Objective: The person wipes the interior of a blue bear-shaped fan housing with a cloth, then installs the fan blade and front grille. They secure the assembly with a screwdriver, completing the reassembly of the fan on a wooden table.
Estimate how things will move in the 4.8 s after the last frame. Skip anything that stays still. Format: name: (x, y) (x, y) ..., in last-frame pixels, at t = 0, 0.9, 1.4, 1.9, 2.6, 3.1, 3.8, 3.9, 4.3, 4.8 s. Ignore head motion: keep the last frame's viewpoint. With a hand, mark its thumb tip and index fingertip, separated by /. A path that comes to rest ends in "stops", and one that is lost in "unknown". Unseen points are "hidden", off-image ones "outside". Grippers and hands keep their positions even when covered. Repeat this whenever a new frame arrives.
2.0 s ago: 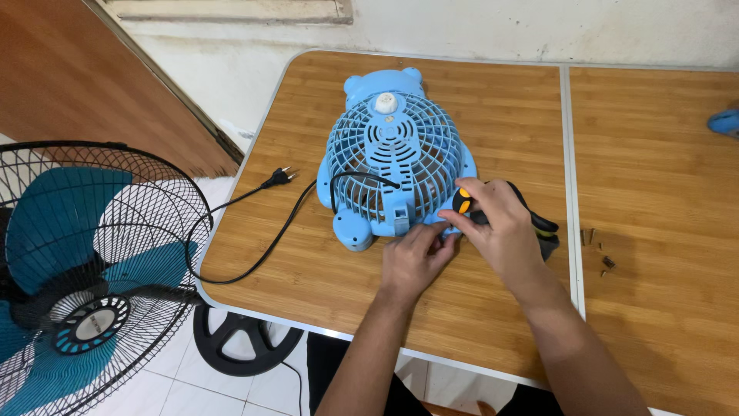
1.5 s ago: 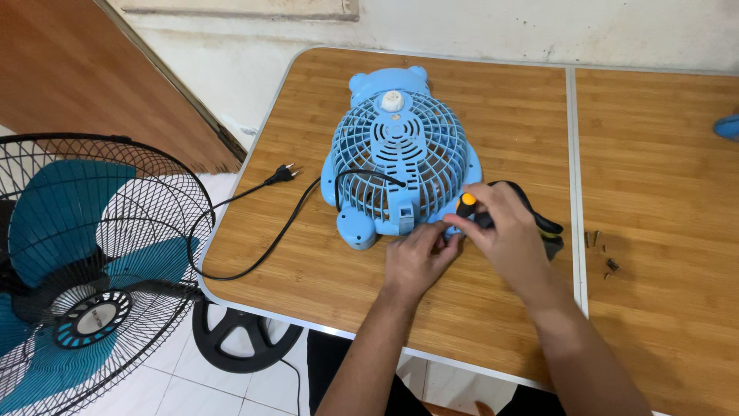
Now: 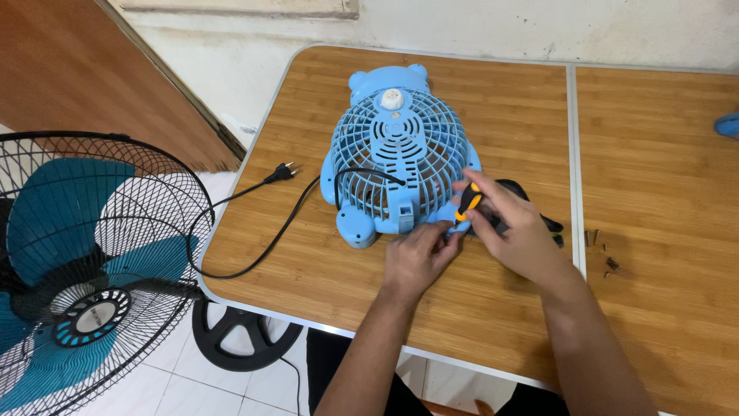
right hand: (466, 217)/(466, 175) (453, 221)/(465, 186) (457, 222)/(460, 177) (464, 216)/(466, 169) (459, 222)/(459, 181) (449, 220)/(467, 178) (453, 227)/(456, 186) (452, 229)/(457, 186) (448, 217)/(475, 172) (452, 220)/(471, 184)

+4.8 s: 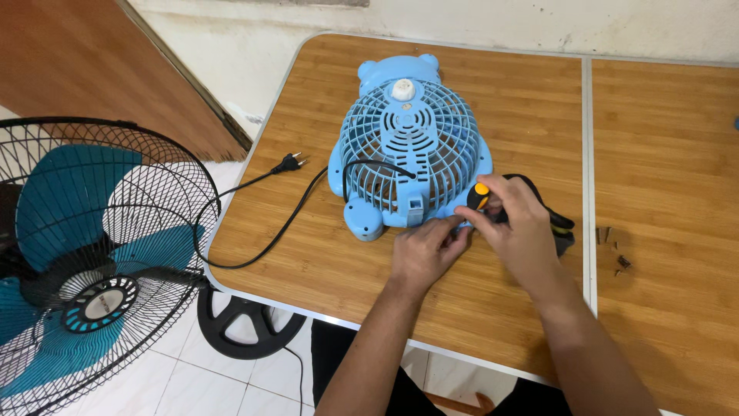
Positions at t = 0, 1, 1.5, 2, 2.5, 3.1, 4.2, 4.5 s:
black and yellow screwdriver: (476, 201) (556, 188) (594, 239) (575, 249) (554, 259) (539, 262) (550, 244) (547, 227)
gray and olive cloth: (551, 222) (551, 222) (551, 222) (554, 225) (593, 203) (692, 228) (661, 220) (661, 220)
left hand: (467, 229)/(459, 222) (466, 232)/(467, 215) (466, 233)/(467, 218) (463, 234)/(464, 218) (464, 239)/(463, 227) (558, 276)/(535, 235) (569, 254)/(560, 219) (561, 249)/(559, 233)
right hand: (461, 212)/(481, 176) (536, 178)/(563, 150) (577, 233)/(600, 212) (518, 251)/(538, 221) (600, 233)/(601, 213) (679, 251)/(717, 239) (602, 241)/(610, 237) (611, 239)/(618, 235)

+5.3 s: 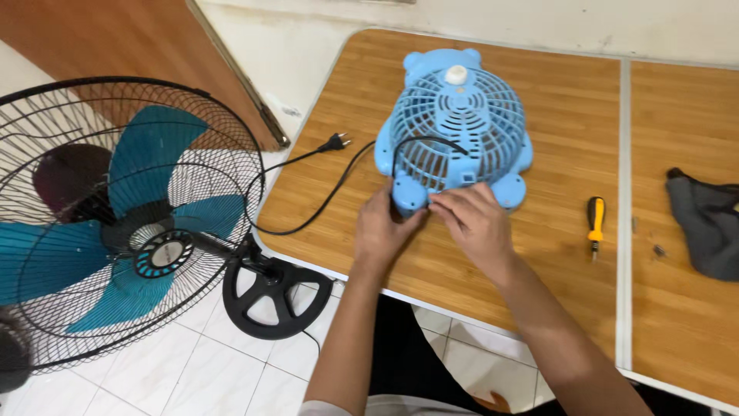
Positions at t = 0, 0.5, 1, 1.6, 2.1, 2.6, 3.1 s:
blue bear-shaped fan: (455, 129) (458, 127) (460, 127) (464, 128) (483, 125) stops
black and yellow screwdriver: (596, 225) (596, 225) (596, 225) (596, 225) (585, 222) (571, 211) (525, 198)
small metal screw: (428, 203) (430, 202) (428, 202) (457, 206) stops
left hand: (425, 213)/(393, 181) (434, 218)/(406, 185) (435, 220)/(406, 185) (437, 219)/(415, 183) (473, 223)/(457, 190) (489, 222)/(464, 192) (488, 220)/(463, 190)
right hand: (435, 208)/(437, 195) (443, 208)/(435, 194) (443, 211)/(432, 199) (455, 215)/(456, 200) (594, 219)/(620, 206) (568, 217)/(589, 188) (510, 206)/(540, 178)

